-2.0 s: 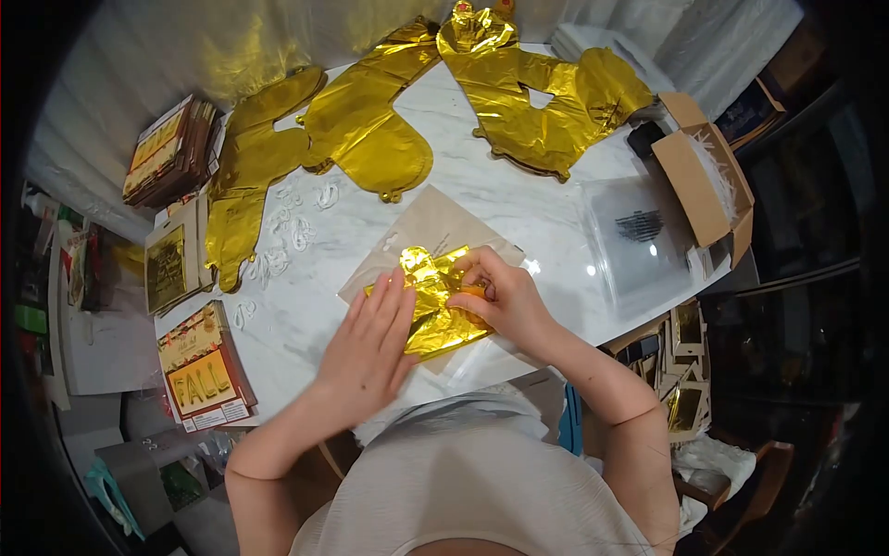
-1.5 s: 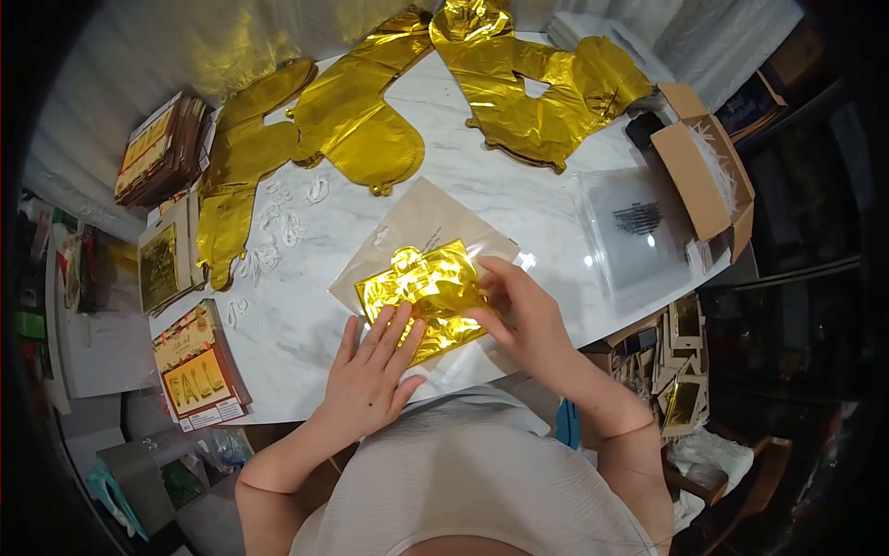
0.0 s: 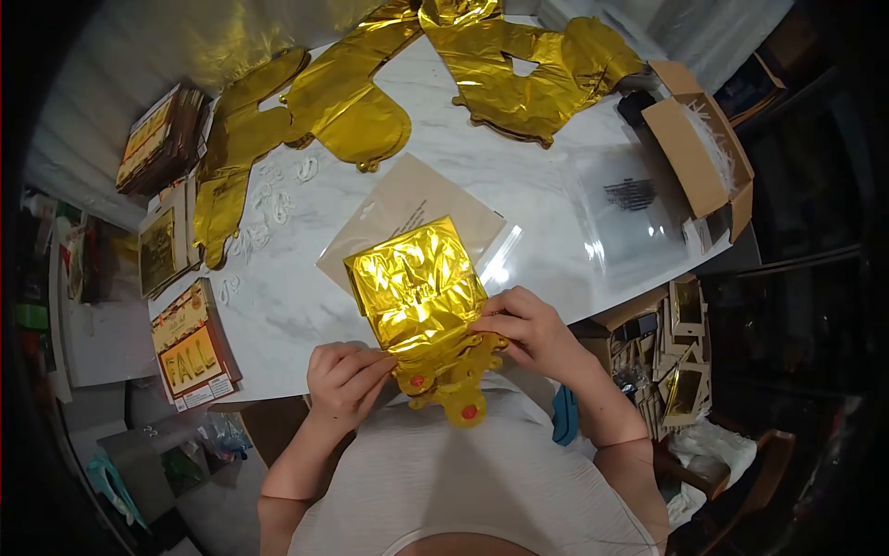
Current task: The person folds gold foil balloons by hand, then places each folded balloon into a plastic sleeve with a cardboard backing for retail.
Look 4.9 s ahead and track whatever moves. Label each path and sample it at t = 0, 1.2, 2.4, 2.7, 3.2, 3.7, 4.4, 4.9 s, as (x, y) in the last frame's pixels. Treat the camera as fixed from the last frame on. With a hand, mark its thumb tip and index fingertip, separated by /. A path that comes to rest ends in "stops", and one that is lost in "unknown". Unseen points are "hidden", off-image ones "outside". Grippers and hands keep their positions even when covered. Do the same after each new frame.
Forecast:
folded gold foil balloon: (420, 299) (412, 281) (413, 277) (405, 278) (405, 295) (398, 331) (400, 297) (399, 292)
left hand: (385, 372)/(389, 360) (380, 338)/(363, 320) (412, 350)/(414, 292) (415, 350)/(411, 290) (416, 377)/(413, 308) (366, 381)/(384, 341) (320, 280)/(344, 285) (317, 261)/(339, 277)
right hand: (494, 340)/(470, 323) (462, 292)/(476, 284) (442, 309)/(451, 254) (423, 334)/(416, 263) (450, 371)/(440, 277) (457, 358)/(432, 341) (442, 240)/(422, 255) (441, 231)/(417, 244)

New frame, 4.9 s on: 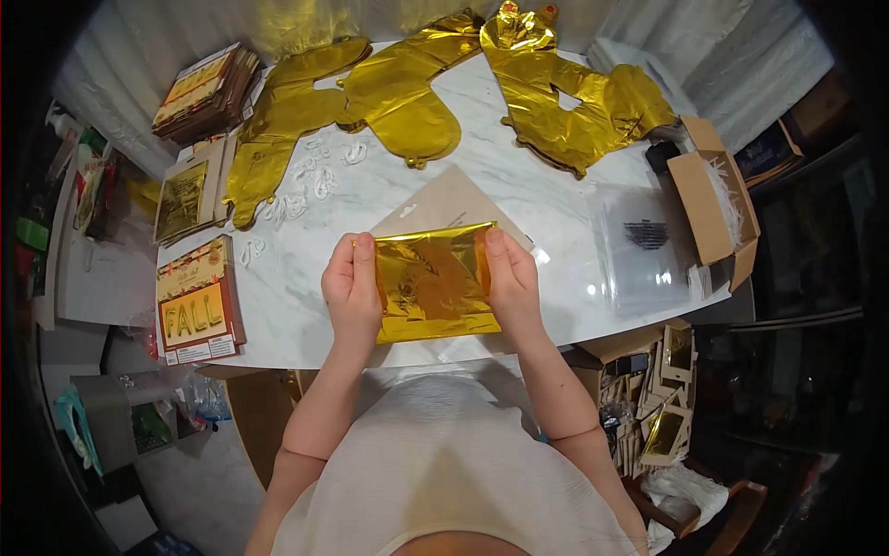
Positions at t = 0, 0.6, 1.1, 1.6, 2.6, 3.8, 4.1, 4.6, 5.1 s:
folded gold foil balloon: (433, 282) (442, 272) (520, 283) (559, 306) (517, 303) (496, 300) (478, 278) (472, 271) (450, 255)
plastic sleeve with cardboard backing: (447, 225) (447, 225) (447, 225) (444, 247) (447, 250) (459, 250) (464, 255) (462, 258) (459, 251)
left hand: (361, 237)/(377, 258) (367, 220)/(385, 241) (419, 277)/(408, 249) (456, 324)/(447, 290) (449, 307)/(447, 291) (453, 314)/(456, 300) (456, 319)/(459, 305) (466, 334)/(460, 299) (439, 320)/(452, 292)
right hand: (484, 233)/(457, 241) (471, 260)/(459, 238) (547, 258)/(537, 247) (585, 282)/(576, 279) (543, 280)/(540, 281) (521, 318)/(519, 295) (508, 292)/(507, 269) (530, 310)/(533, 301) (503, 301)/(496, 283)

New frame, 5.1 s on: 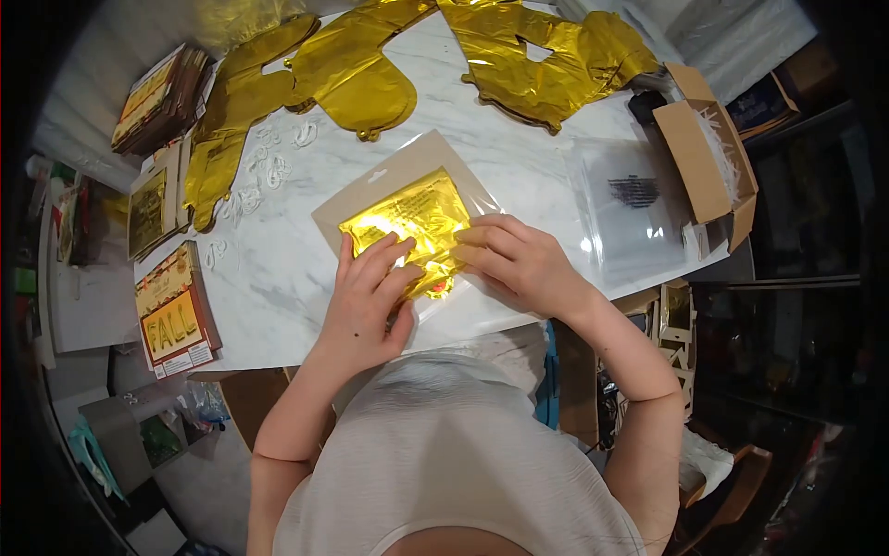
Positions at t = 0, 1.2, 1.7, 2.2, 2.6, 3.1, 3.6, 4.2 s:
folded gold foil balloon: (410, 232) (391, 226) (390, 226) (392, 229) (391, 229) (390, 227) stops
plastic sleeve with cardboard backing: (413, 229) (391, 219) (389, 219) (391, 223) (392, 224) (390, 223) stops
left hand: (406, 303)/(415, 273) (417, 290)/(416, 253) (411, 285)/(415, 254) (403, 283)/(415, 255) (400, 283)/(410, 256) (401, 276)/(411, 253) (405, 281)/(416, 254) (404, 286)/(414, 246)
right hand: (474, 277)/(463, 259) (475, 273)/(446, 258) (469, 271)/(440, 259) (466, 276)/(441, 259) (454, 288)/(425, 274) (434, 274)/(429, 268) (440, 295)/(422, 268) (435, 289)/(427, 268)

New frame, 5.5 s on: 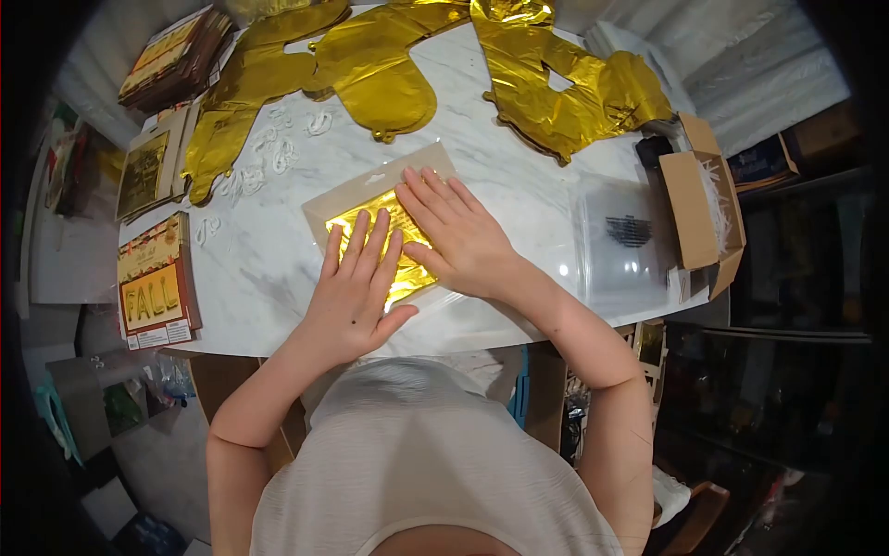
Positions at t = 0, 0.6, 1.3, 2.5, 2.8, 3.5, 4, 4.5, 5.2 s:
folded gold foil balloon: (385, 250) (376, 273) (379, 269) (384, 267) (383, 268) (384, 268) (384, 270) (391, 278) (396, 298)
plastic sleeve with cardboard backing: (389, 238) (377, 268) (382, 259) (385, 263) (384, 262) (384, 262) (385, 264) (393, 274) (398, 287)
left hand: (413, 308)/(395, 232) (381, 322)/(375, 248) (395, 337)/(407, 282) (428, 323)/(441, 265) (428, 323)/(455, 277) (429, 323)/(458, 278) (428, 326)/(457, 283) (367, 349)/(392, 319) (339, 347)/(323, 343)
right hand: (414, 242)/(405, 183) (478, 212)/(479, 189) (720, 197)/(725, 198) (459, 314)/(466, 301) (482, 320)/(479, 311) (482, 332)/(480, 321) (536, 403)/(538, 403) (469, 357)/(457, 312) (467, 345)/(472, 346)

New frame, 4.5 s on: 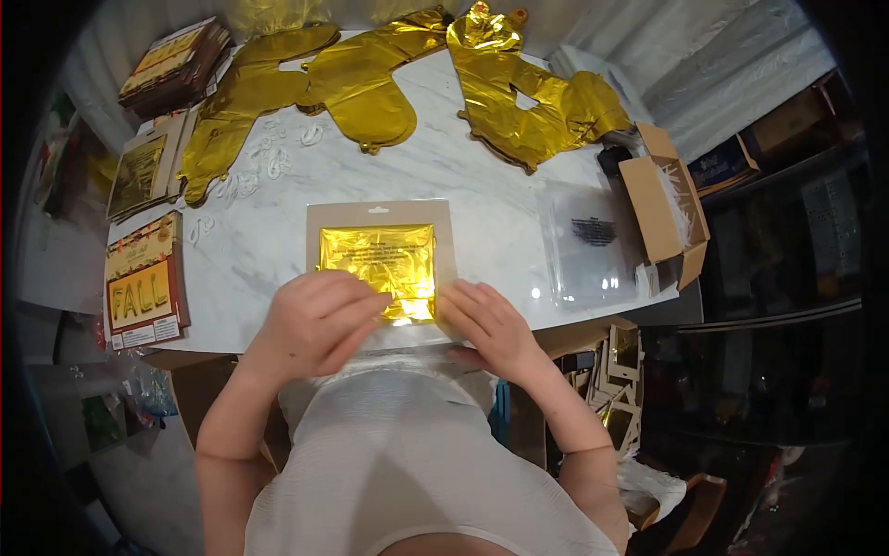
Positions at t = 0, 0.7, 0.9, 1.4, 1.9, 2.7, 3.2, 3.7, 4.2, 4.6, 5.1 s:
folded gold foil balloon: (378, 274) (381, 295) (381, 292) (378, 320) (139, 161) (148, 165) stops
plastic sleeve with cardboard backing: (379, 270) (382, 284) (384, 281) (382, 311) (146, 156) (152, 162) stops
gold foil letter A balloon: (521, 113) (521, 113) (521, 113) (521, 113) (521, 113) (519, 104) (519, 108) (702, 44) (436, 257) (421, 299) (407, 272)
left hand: (359, 333)/(382, 302) (327, 343)/(313, 338) (321, 331)/(298, 299) (350, 367)/(357, 332) (114, 192)/(127, 160) (420, 187)/(438, 140) (493, 162)/(496, 125) (492, 155)/(499, 121) (442, 119)/(509, 178) (357, 237)/(377, 185) (343, 180)/(332, 163)
right hand: (452, 349)/(440, 302) (450, 336)/(455, 336) (462, 333)/(457, 317) (434, 371)/(424, 366) (383, 188)/(380, 177) (499, 130)/(508, 128) (524, 89)/(529, 105) outside/(704, 0) (484, 392)/(481, 380) (522, 303)/(514, 294) (309, 100)/(322, 92)

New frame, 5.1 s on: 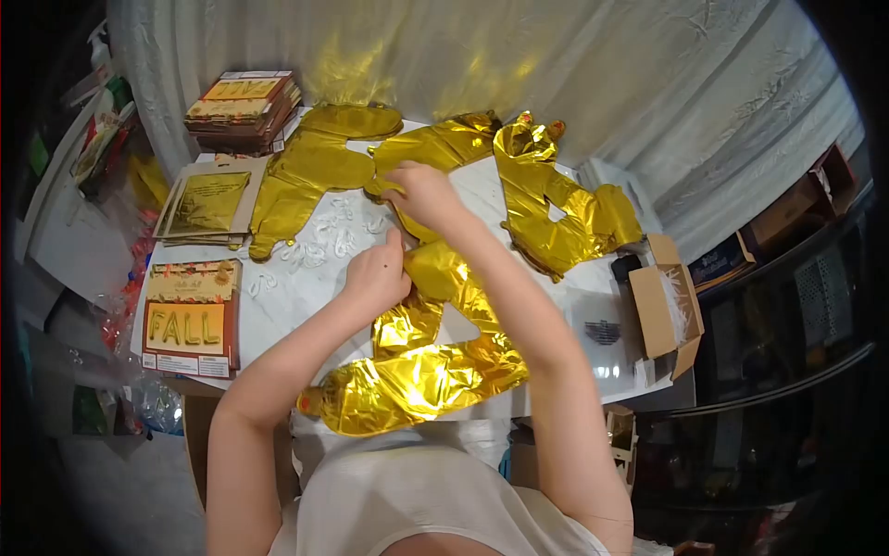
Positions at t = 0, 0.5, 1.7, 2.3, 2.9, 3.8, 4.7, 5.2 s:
gold foil letter L balloon: (424, 156) (423, 152) (424, 152) (427, 164) (724, 149) (720, 265) (424, 312) (435, 333)
left hand: (401, 270)/(393, 253) (357, 203)/(363, 186) (354, 204)/(358, 179) (371, 212)/(379, 191) (377, 201)/(387, 174) (445, 199)/(440, 195) (363, 291)/(369, 252) (354, 288)/(369, 250)
right hand: (382, 194)/(393, 187) (373, 184)/(381, 181) (380, 185)/(384, 180) (449, 128)/(449, 129) (780, 148)/(757, 131) (776, 245)/(776, 199) (550, 285)/(567, 273) (554, 346)/(570, 330)

